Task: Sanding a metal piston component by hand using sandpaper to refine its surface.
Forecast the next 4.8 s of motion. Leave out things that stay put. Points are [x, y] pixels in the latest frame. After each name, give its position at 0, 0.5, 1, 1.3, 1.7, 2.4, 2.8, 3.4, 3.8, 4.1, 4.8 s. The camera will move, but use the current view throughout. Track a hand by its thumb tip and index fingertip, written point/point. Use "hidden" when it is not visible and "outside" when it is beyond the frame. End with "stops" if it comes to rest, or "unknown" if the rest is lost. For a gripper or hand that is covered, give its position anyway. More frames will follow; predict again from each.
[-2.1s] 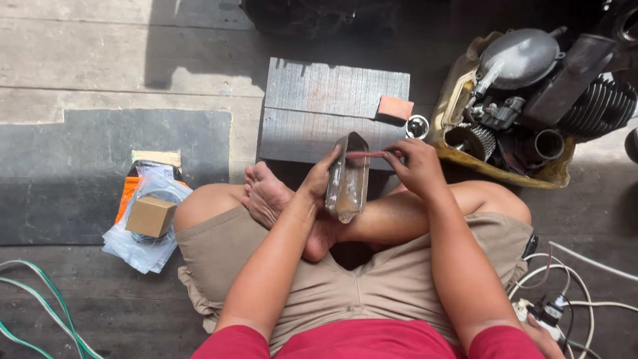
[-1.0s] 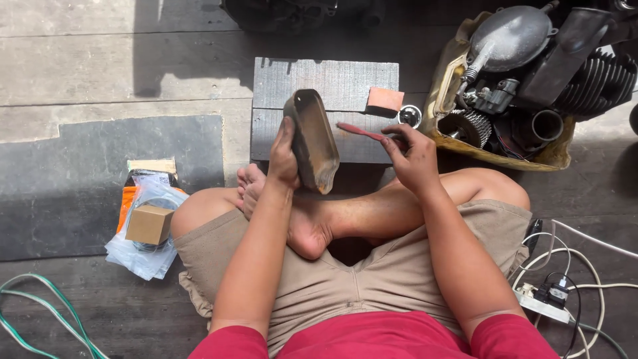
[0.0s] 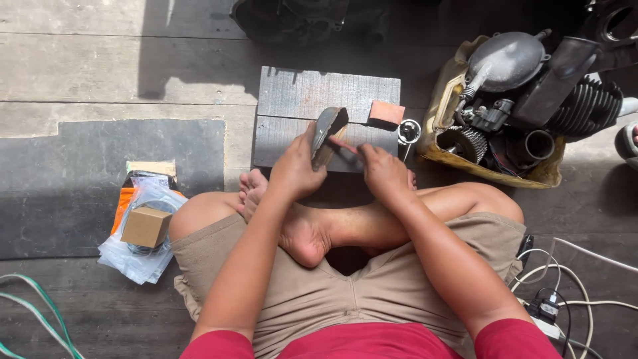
red toothbrush: [351, 149] [346, 160] [349, 163] [362, 149] [358, 156] [364, 149] [349, 164] [347, 158] [360, 145] [367, 137] [361, 144]
left hand: [321, 166]/[312, 124] [304, 159]/[306, 131] [304, 160]/[308, 136] [304, 157]/[308, 134] [303, 158]/[307, 135] [301, 157]/[306, 133] [301, 158]/[304, 136] [304, 163]/[303, 146] stops
right hand: [362, 155]/[363, 153] [363, 161]/[361, 158] [368, 164]/[364, 161] [374, 160]/[367, 147] [366, 166]/[361, 159] [366, 168]/[358, 157] [359, 170]/[352, 159] [355, 167]/[349, 157] [368, 159]/[365, 152] [378, 147]/[374, 140] [376, 149]/[370, 144]

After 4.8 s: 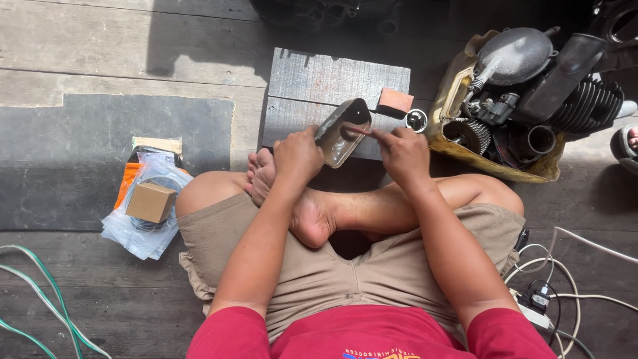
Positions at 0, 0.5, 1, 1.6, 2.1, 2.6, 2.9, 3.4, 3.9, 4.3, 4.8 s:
rusty metal cover: [343, 133] [341, 135] [340, 134] [333, 145] [338, 131] [331, 135] [329, 136] [331, 136] stops
red toothbrush: [369, 133] [386, 125] [381, 129] [357, 155] [365, 150] [362, 142] [371, 145] [380, 136] [359, 154] [360, 150] [363, 159]
left hand: [311, 150]/[314, 131] [311, 149]/[313, 136] [318, 148]/[316, 129] [341, 130]/[329, 121] [349, 138]/[337, 98] [330, 127]/[321, 99] [329, 128]/[319, 100] [332, 132]/[323, 103] [335, 138]/[326, 106] [337, 142]/[330, 104] [338, 145]/[332, 106]
right hand: [384, 138]/[378, 133] [406, 136]/[399, 130] [401, 133]/[400, 129] [371, 156]/[369, 154] [376, 152]/[373, 150] [376, 146]/[379, 143] [385, 148]/[390, 145] [389, 142]/[392, 139] [375, 155]/[376, 153] [373, 156]/[376, 154] [374, 164]/[375, 162]

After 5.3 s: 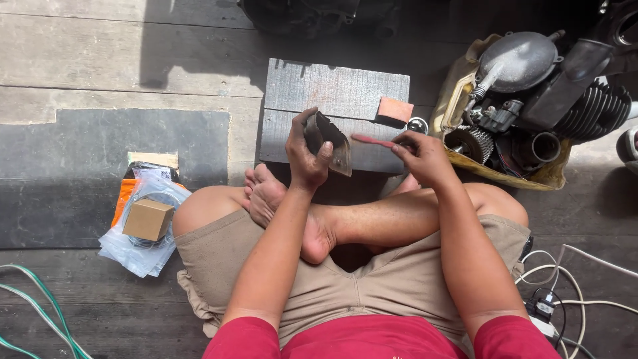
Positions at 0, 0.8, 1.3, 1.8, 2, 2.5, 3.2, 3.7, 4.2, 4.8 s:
rusty metal cover: [329, 142] [321, 124] [325, 116] stops
left hand: [331, 148]/[318, 110] [312, 127]/[307, 93] [311, 122]/[310, 92] [312, 124]/[310, 94] stops
right hand: [393, 153]/[391, 147] [443, 6]/outside outside [444, 6]/outside [443, 9]/outside [440, 10]/outside [431, 33]/[449, 13] [425, 45]/[442, 17] [424, 46]/[446, 19] [424, 52]/[454, 9]

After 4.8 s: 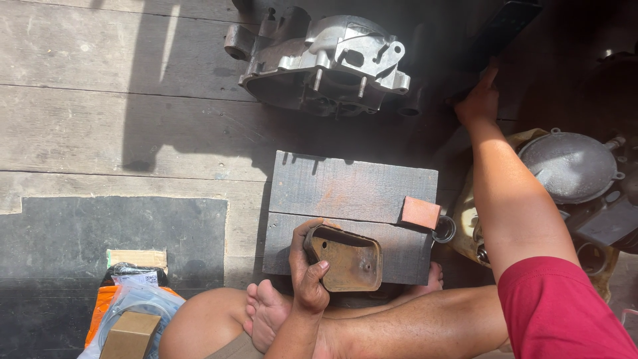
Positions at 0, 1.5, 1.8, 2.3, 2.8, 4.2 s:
right hand: [451, 101]/[494, 59] [484, 61]/[525, 29] [488, 52]/[537, 11] [470, 77]/[506, 41] [477, 73]/[518, 40] [474, 71]/[516, 36]

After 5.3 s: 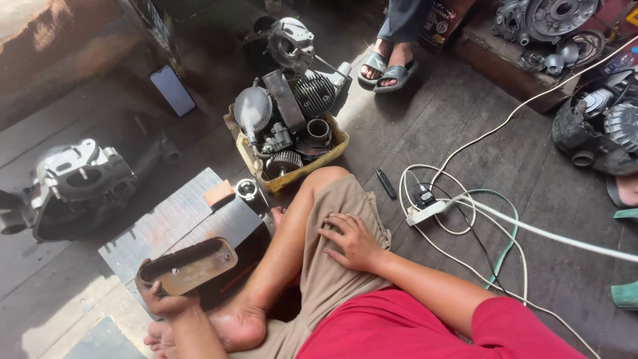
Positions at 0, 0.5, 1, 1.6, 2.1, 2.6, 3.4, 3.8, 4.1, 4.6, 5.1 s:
rusty metal cover: [188, 267] [186, 263] [145, 273] [151, 269] [172, 260] [149, 266] [151, 259] [158, 255] [159, 254] stops
red toothbrush: hidden hidden [228, 269] [227, 275] [231, 261] [218, 222] [211, 222] stops
left hand: [151, 287]/[137, 267] [155, 279]/[134, 269] [127, 289]/[90, 292] [128, 290]/[95, 286] [127, 285]/[118, 274] [128, 293]/[94, 291] [133, 289]/[102, 283] [141, 285]/[114, 273] [143, 282]/[116, 271] [144, 281]/[117, 269] [145, 280]/[120, 267]
right hand: [322, 249]/[319, 230] [304, 246]/[297, 227] [244, 260]/[245, 255] [238, 272]/[236, 269] [257, 260]/[248, 266] [237, 226]/[224, 217] [187, 136]/[189, 114] [202, 126]/[195, 104] [203, 129]/[194, 108] stops

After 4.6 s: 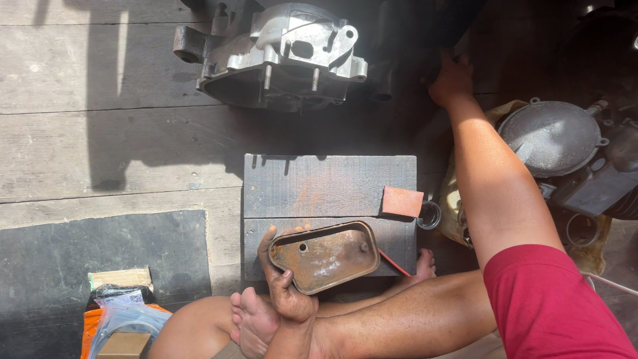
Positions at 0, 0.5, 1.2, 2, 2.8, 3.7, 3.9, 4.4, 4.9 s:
right hand: [427, 82]/[441, 48] [428, 82]/[442, 45] [425, 82]/[464, 29] [427, 83]/[459, 32] [428, 84]/[457, 36] [427, 83]/[460, 35] [427, 83]/[462, 37] [426, 83]/[460, 38] [454, 27]/outside

